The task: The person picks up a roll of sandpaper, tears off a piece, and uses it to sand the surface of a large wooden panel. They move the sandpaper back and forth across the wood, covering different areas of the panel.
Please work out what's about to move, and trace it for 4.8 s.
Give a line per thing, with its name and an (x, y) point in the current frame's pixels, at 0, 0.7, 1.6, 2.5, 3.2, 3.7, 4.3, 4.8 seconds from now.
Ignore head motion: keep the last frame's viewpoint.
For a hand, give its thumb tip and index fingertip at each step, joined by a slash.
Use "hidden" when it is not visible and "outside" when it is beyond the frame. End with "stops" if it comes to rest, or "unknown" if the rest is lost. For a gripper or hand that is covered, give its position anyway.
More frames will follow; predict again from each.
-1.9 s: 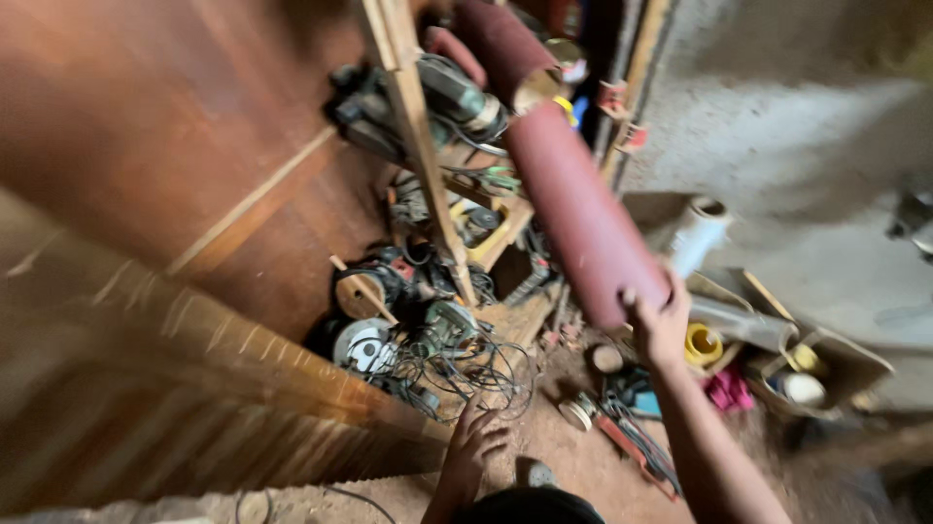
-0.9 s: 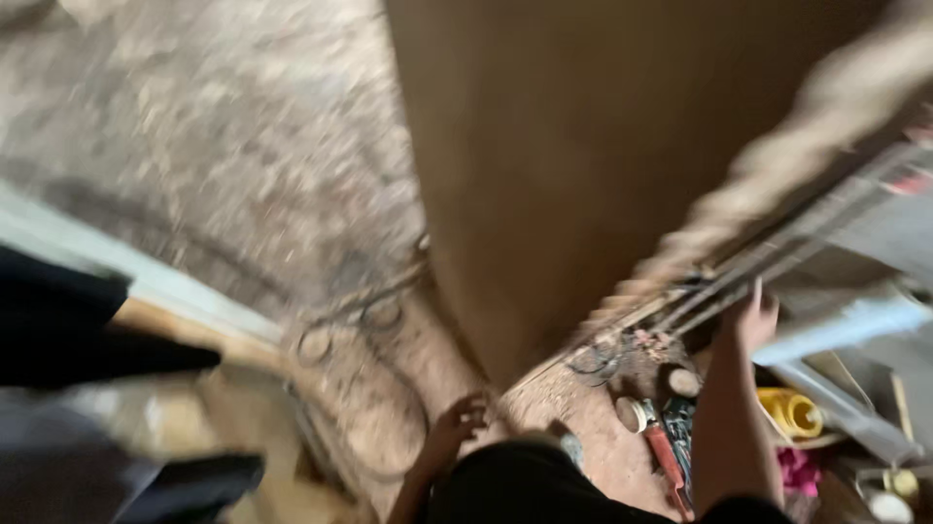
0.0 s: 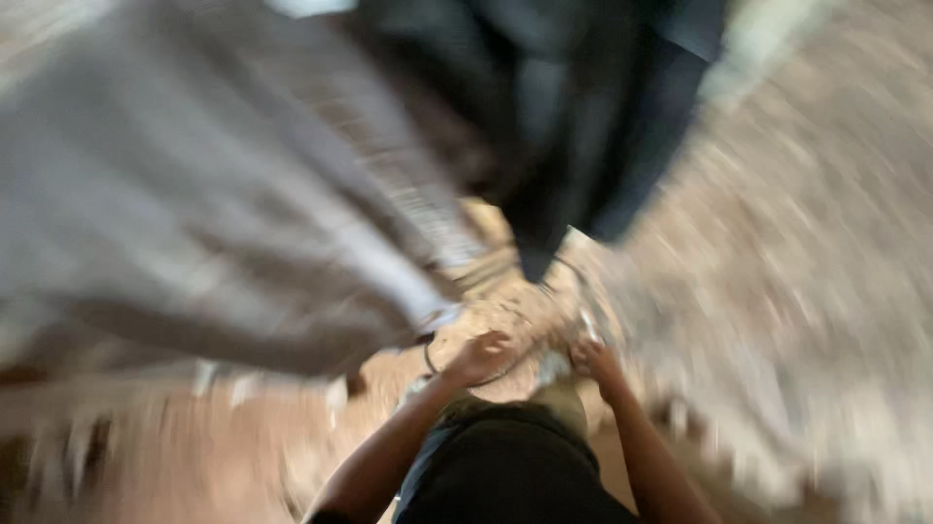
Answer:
left hand: (521, 347)/(514, 328) (478, 385)/(470, 374) (470, 392)/(469, 387) (481, 386)/(481, 381) (574, 342)/(567, 335) (681, 289)/(664, 288) (832, 195)/(817, 202) outside
right hand: (576, 335)/(568, 329) (463, 387)/(453, 384) (465, 383)/(461, 382) (472, 387)/(469, 385) (578, 340)/(573, 328) (702, 273)/(694, 273) (873, 229)/(860, 233) outside

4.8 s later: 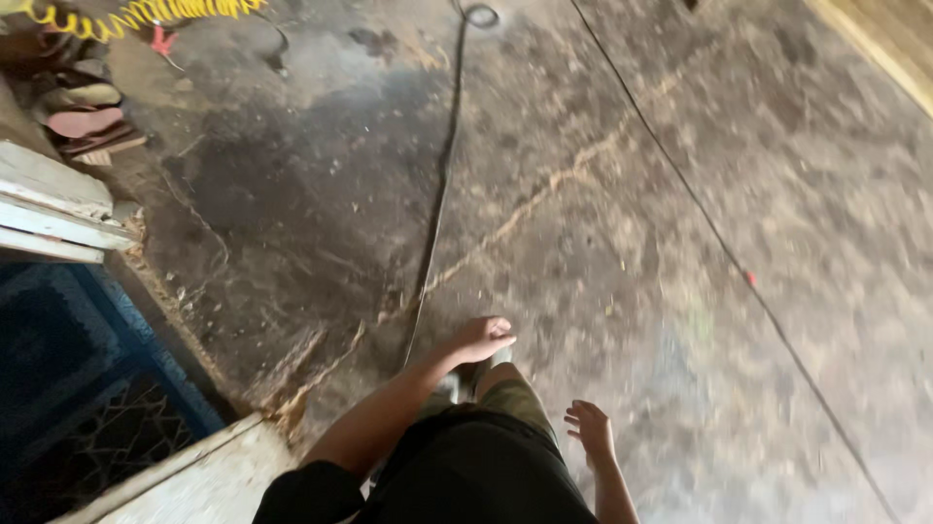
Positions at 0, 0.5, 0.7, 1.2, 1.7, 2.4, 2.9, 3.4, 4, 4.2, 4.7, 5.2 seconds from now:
left hand: (514, 337)/(510, 327) (430, 211)/(419, 219) (429, 221)/(425, 231) outside outside outside outside outside outside outside outside outside
right hand: (572, 395)/(569, 393) (553, 195)/(551, 200) (538, 110)/(531, 109) outside outside outside outside outside outside outside outside outside

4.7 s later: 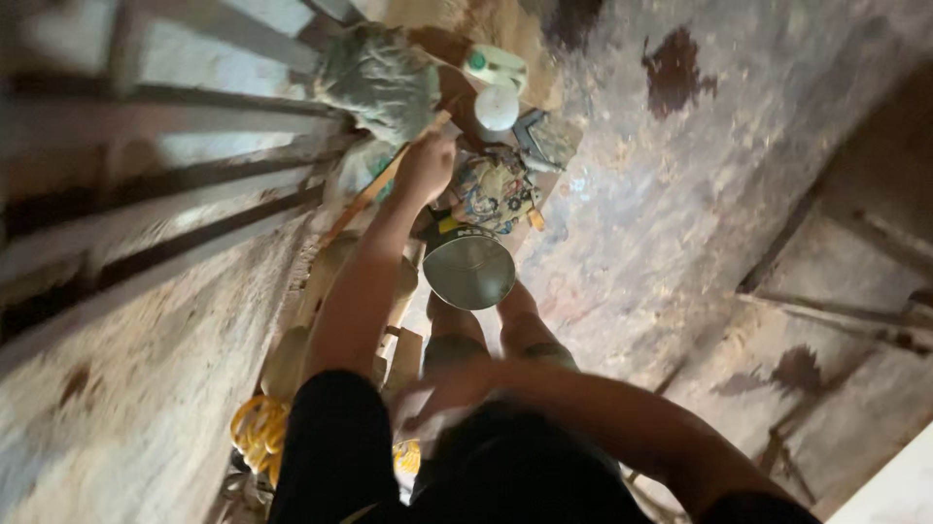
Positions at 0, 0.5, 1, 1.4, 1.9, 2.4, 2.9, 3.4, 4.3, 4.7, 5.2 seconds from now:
folded piece of sandpaper: hidden hidden (438, 97) (434, 138) (594, 253) (804, 436) (866, 493) outside outside outside outside
left hand: (449, 149)/(451, 152) (457, 119)/(462, 94) (448, 125)/(451, 119) (418, 159)/(419, 149) (544, 253)/(549, 247) (774, 412)/(770, 422) (848, 493)/(846, 482) outside outside outside outside
right hand: (416, 423)/(402, 411) (579, 341)/(551, 344) (565, 339)/(541, 334) (550, 342)/(531, 331) (613, 331)/(615, 302) (818, 456)/(811, 442) (877, 516)/(882, 498) outside outside outside outside

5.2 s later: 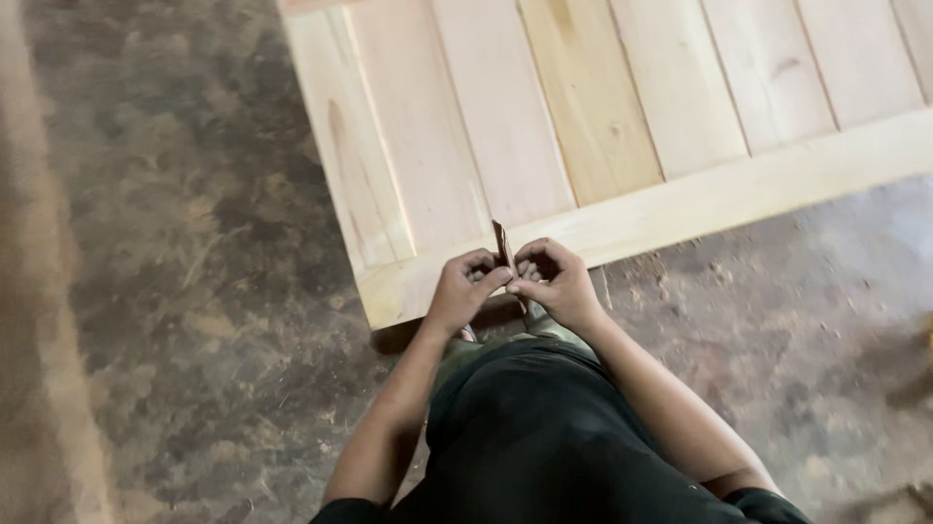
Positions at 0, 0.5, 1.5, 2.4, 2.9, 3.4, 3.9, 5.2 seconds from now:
folded piece of sandpaper: (506, 258) (549, 257) (559, 257) (555, 249) (545, 248) (550, 245) (549, 252) (556, 264)
left hand: (508, 271)/(508, 271) (554, 271)/(551, 261) (534, 249)/(538, 239) (527, 245)/(524, 194) (524, 253)/(533, 256) (532, 272)/(515, 196) (526, 262)/(522, 226) (533, 263)/(538, 235)
right hand: (511, 287)/(519, 261) (549, 284)/(555, 255) (588, 253)/(581, 228) (587, 253)/(588, 213) (569, 251)/(566, 239) (582, 248)/(588, 198) (575, 254)/(569, 229) (591, 258)/(579, 252)

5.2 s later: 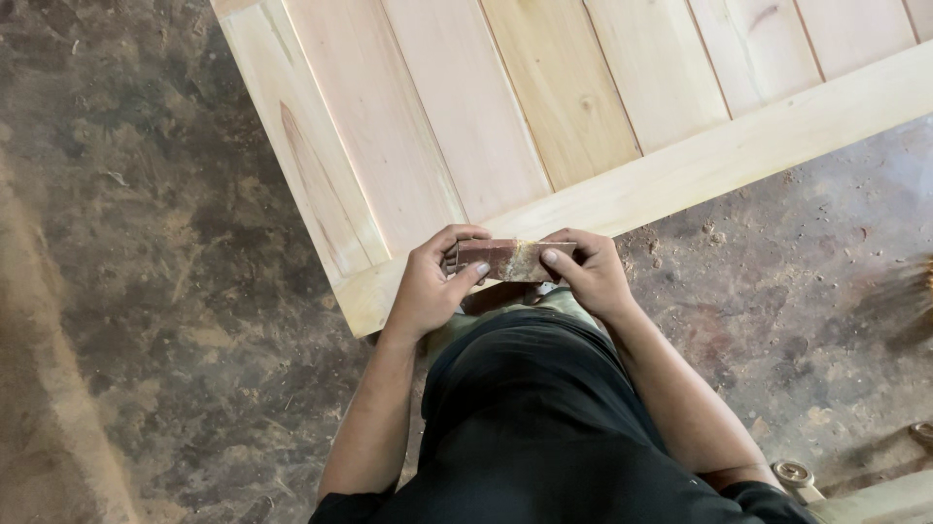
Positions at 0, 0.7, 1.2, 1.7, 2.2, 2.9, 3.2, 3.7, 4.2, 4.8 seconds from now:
folded piece of sandpaper: (512, 262) (506, 263) (514, 274) (513, 277) (514, 286) (518, 285) (524, 275) (526, 265) (523, 262) (506, 244)
left hand: (485, 265)/(488, 236) (475, 239)/(478, 243) (499, 273)/(505, 272) (502, 268)/(507, 265) (501, 274)/(506, 267) (498, 266)/(500, 270) (493, 254)/(497, 258) (496, 266)/(497, 251) (493, 260)/(493, 250) (476, 247)/(472, 202)
right hand: (549, 250)/(537, 245) (541, 254)/(533, 252) (525, 280)/(523, 253) (525, 278)/(525, 269) (529, 277)/(529, 280) (543, 270)/(543, 273) (556, 272)/(545, 255) (552, 266)/(548, 262) (547, 270)/(543, 253) (537, 276)/(554, 205)

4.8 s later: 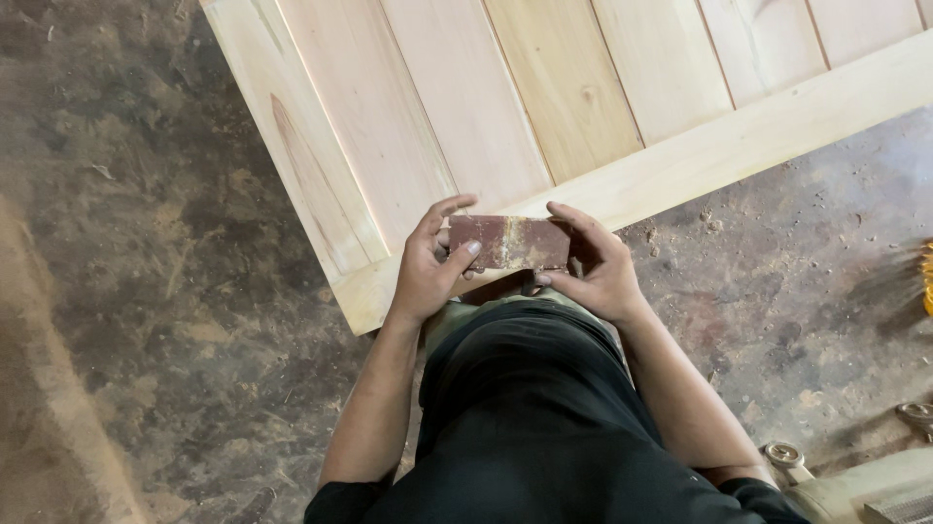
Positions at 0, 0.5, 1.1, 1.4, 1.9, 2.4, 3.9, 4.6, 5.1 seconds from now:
folded piece of sandpaper: (507, 245) (526, 252) (536, 259) (529, 277) (536, 292) (534, 291) (530, 299) (525, 286) (526, 282)
left hand: (477, 248)/(472, 202) (511, 283)/(487, 204) (531, 279)/(534, 219) (509, 262)/(521, 253) (503, 266)/(526, 251) (500, 266)/(518, 259) (515, 278)/(522, 266) (514, 283)/(516, 255) (521, 294)/(519, 251)
right hand: (539, 277)/(555, 205) (571, 257)/(556, 203) (550, 251)/(552, 224) (560, 260)/(554, 230) (573, 263)/(557, 249) (577, 263)/(554, 247) (561, 272)/(555, 263) (559, 286)/(549, 259) (551, 288)/(546, 249)

